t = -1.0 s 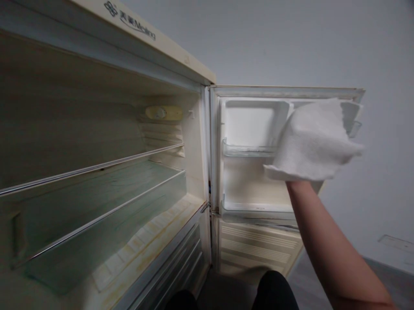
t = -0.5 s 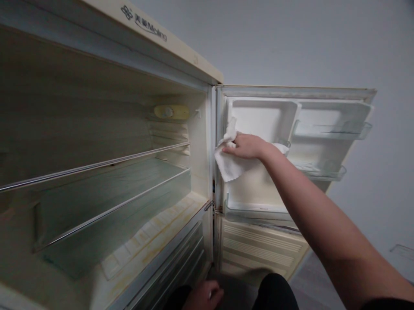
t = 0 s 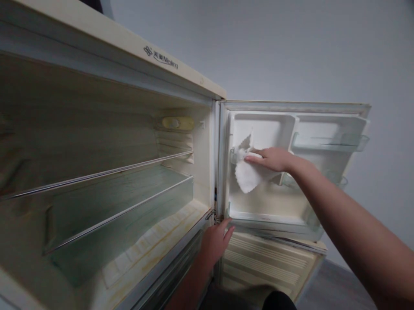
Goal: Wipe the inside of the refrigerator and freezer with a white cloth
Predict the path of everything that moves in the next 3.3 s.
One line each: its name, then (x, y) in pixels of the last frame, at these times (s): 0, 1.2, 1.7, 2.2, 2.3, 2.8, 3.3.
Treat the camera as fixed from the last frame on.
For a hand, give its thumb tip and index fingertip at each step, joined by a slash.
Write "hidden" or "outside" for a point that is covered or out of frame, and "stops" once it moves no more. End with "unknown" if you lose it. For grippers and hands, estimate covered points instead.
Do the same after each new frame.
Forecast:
white cloth: (249, 171) (228, 155) (237, 132) (265, 134) (264, 135) (246, 146) hidden
right hand: (245, 158)/(250, 155) (233, 138)/(234, 147) (236, 132)/(234, 128) (266, 142)/(258, 129) (266, 141)/(259, 132) (245, 148)/(240, 149) unknown

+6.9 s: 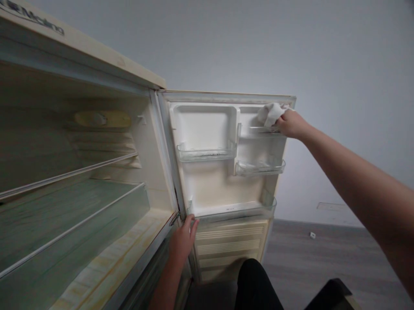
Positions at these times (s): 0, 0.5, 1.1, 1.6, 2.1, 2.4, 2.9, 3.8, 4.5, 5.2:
white cloth: hidden (236, 148) (263, 157) (250, 167) (262, 155) (257, 158) (247, 153) (238, 171) (251, 177) (221, 188)

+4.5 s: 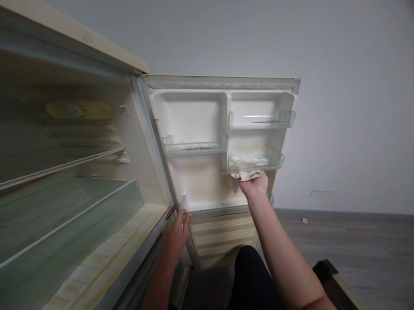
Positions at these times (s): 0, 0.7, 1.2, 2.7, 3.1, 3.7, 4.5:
white cloth: (246, 173) (215, 184) (191, 167) (249, 201) (244, 207) (182, 201) (239, 199)
left hand: (188, 217)/(186, 213) (188, 217)/(186, 213) (188, 218)/(186, 214) (189, 218)/(187, 213) (189, 217)/(187, 213) (179, 254)/(179, 258) (198, 240)/(198, 243)
right hand: (240, 164)/(225, 162) (218, 181)/(223, 171) (194, 173)/(194, 170) (252, 204)/(247, 207) (232, 214)/(233, 212) (173, 223)/(172, 217) (254, 210)/(242, 201)

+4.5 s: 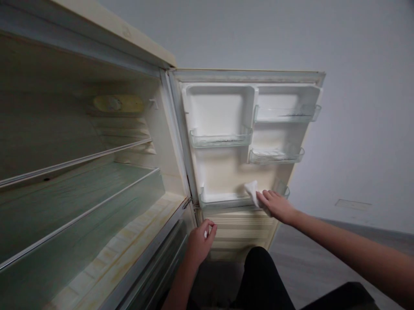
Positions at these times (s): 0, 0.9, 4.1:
white cloth: (254, 193) (235, 185) hidden
left hand: (215, 226)/(214, 230) (222, 218)/(222, 216) unknown
right hand: (269, 204)/(257, 194) (251, 185)/(240, 184) unknown

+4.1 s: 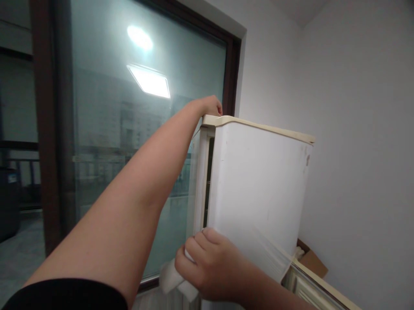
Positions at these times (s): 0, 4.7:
white cloth: (177, 280) outside
refrigerator door with clear shelves: (259, 215) (226, 177)

